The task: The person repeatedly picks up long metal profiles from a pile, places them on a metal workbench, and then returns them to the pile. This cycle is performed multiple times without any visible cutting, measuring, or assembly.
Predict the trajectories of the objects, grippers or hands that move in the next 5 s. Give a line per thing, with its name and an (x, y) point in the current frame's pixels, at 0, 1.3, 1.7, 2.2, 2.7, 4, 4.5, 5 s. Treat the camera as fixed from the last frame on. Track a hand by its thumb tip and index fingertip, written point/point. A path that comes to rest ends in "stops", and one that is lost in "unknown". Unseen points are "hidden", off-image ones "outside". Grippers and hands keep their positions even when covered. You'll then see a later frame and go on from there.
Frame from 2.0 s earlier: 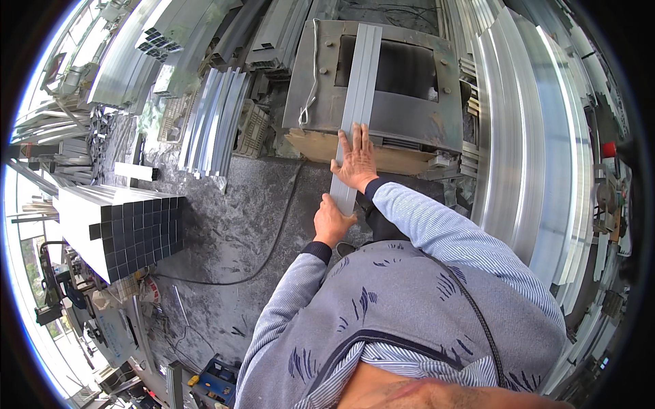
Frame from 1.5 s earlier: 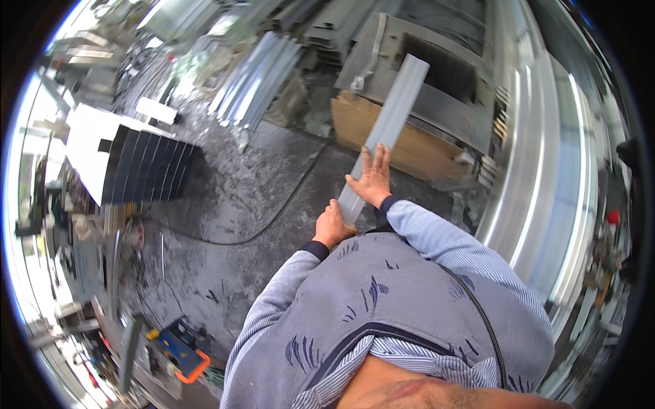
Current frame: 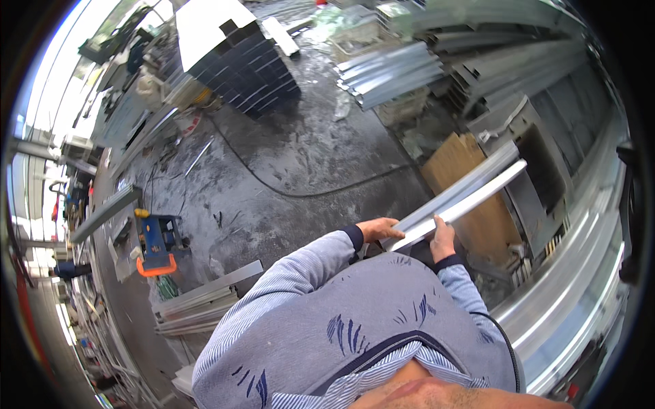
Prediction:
bunch of long grey aluminium profiles: (461, 199) (497, 173) (532, 149) (516, 157) (485, 185) (514, 168) (482, 188) (505, 167)
left hand: (404, 236)/(403, 231) (445, 221)/(442, 216) (502, 181)/(495, 180) (471, 202)/(467, 198) (425, 236)/(423, 230) (463, 210)/(460, 206) (412, 239)/(412, 233) (457, 209)/(457, 216)
right hand: (435, 215)/(434, 214) (471, 177)/(495, 167) (516, 145)/(532, 140) (493, 161)/(512, 153) (453, 194)/(477, 184) (489, 171)/(513, 167) (442, 200)/(470, 193) (486, 173)/(506, 172)

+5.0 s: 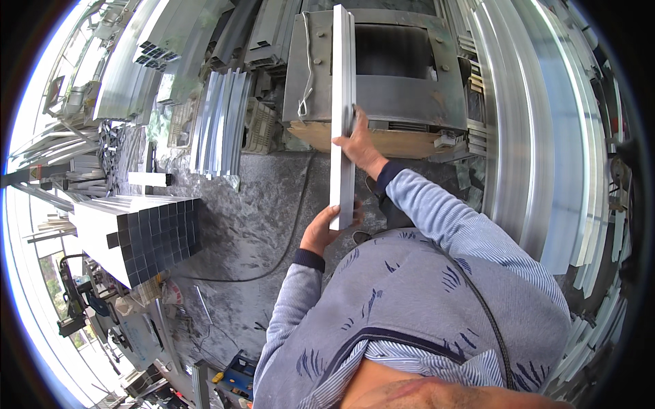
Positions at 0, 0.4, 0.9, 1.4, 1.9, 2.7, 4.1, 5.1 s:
bunch of long grey aluminium profiles: (343, 112) (355, 43) (354, 93) (347, 149) (345, 63) (343, 105) (280, 182) (350, 62)
left hand: (340, 209)/(353, 201) (363, 125)/(334, 116) (362, 194)/(338, 182) (350, 248)/(329, 241) (353, 153)/(327, 139) (352, 210)/(327, 198) (225, 257)/(204, 255) (356, 137)/(351, 134)
right hand: (334, 139)/(352, 108) (339, 67)/(349, 40) (337, 138)/(343, 107) (328, 207)/(333, 174) (328, 100)/(334, 70) (325, 164)/(333, 129) (316, 182)/(306, 161) (333, 72)/(356, 50)

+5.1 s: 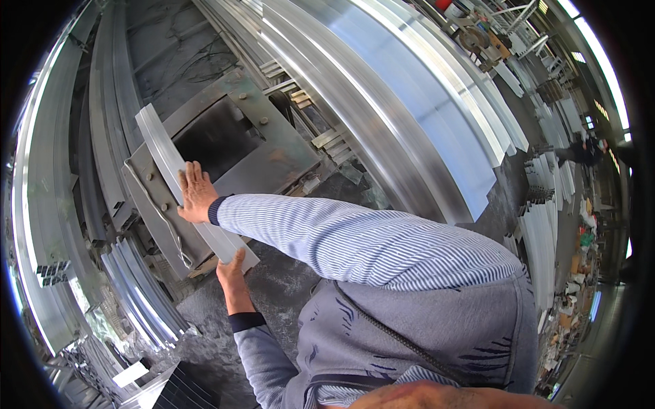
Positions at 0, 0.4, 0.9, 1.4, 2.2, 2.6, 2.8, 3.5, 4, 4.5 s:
bunch of long grey aluminium profiles: (187, 189) (199, 215) (221, 240) (217, 237) (221, 223) (237, 257) (240, 265) (179, 179) (217, 229) (242, 259)
left hand: (242, 249)/(237, 246) (267, 279)/(259, 271) (286, 309)/(277, 304) (283, 305)/(275, 299) (286, 290)/(278, 283) (307, 323)/(297, 316) (311, 330)/(300, 324) (240, 250)/(216, 258) (292, 296)/(269, 304) (314, 321)/(296, 328)
right hand: (182, 209)/(184, 172) (202, 245)/(193, 210) (226, 278)/(218, 243) (223, 267)/(212, 236) (227, 252)/(214, 221) (252, 296)/(239, 265) (255, 303)/(241, 273) (180, 203)/(171, 170) (231, 268)/(213, 241) (263, 305)/(244, 277)

